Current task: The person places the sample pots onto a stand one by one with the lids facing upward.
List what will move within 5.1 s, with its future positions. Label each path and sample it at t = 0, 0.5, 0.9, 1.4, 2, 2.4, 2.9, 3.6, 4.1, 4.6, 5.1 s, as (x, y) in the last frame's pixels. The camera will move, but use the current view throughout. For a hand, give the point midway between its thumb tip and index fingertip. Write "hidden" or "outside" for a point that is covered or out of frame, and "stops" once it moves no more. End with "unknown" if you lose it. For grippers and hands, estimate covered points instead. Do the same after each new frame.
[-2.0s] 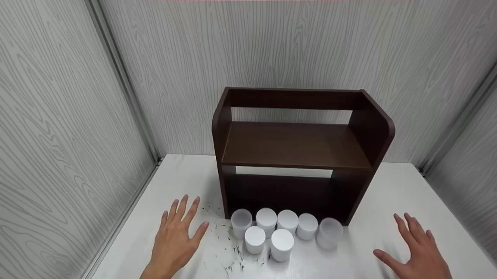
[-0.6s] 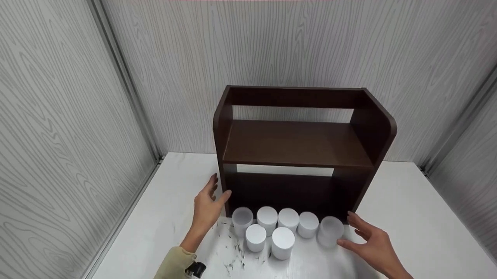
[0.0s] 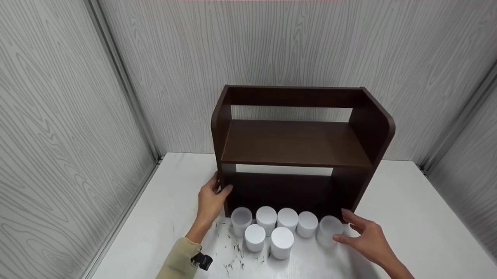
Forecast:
translucent lidded sample pot: (329, 231) (329, 231) (329, 231) (330, 231) (331, 231) (331, 231) (333, 230) (334, 224) (326, 218) (314, 203) (298, 179)
right hand: (333, 218) (329, 220) (328, 221) (329, 221) (331, 221) (330, 221) (331, 220) (333, 214) (326, 208) (312, 192) (296, 168)

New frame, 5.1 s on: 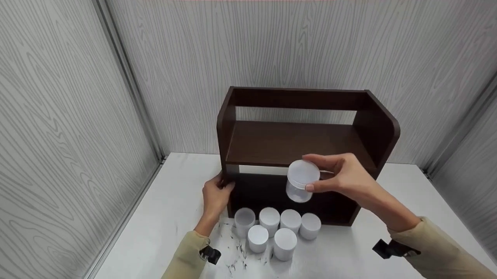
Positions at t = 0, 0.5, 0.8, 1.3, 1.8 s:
translucent lidded sample pot: (302, 181) (290, 152) (281, 138) (268, 126) (261, 122)
right hand: (300, 169) (288, 139) (280, 125) (265, 112) (258, 108)

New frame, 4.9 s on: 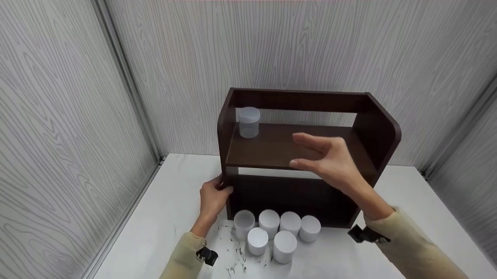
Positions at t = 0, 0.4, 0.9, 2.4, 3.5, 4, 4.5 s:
right hand: (289, 146) (314, 191) (321, 215) (312, 219) stops

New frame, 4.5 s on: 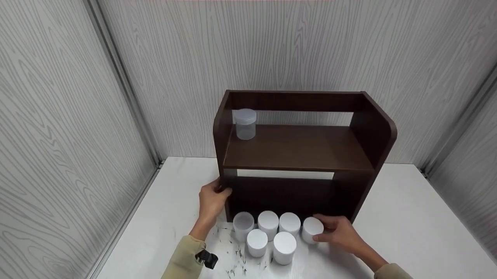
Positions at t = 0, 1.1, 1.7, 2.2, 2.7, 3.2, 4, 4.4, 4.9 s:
small white sample pot: (312, 230) (312, 230) (314, 231) (316, 230) (317, 229) (315, 226) (308, 217) (308, 205) (305, 185)
right hand: (310, 221) (310, 222) (312, 222) (313, 221) (314, 220) (312, 218) (305, 209) (305, 197) (303, 175)

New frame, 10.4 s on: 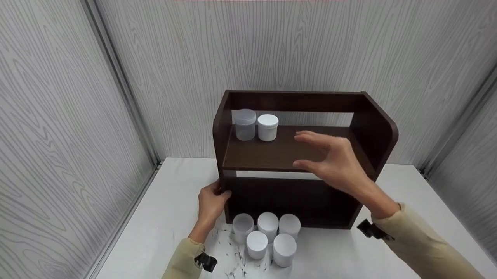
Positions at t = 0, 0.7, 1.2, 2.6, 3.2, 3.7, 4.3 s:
right hand: (290, 148) (305, 212) (306, 235) (288, 244) (284, 242) stops

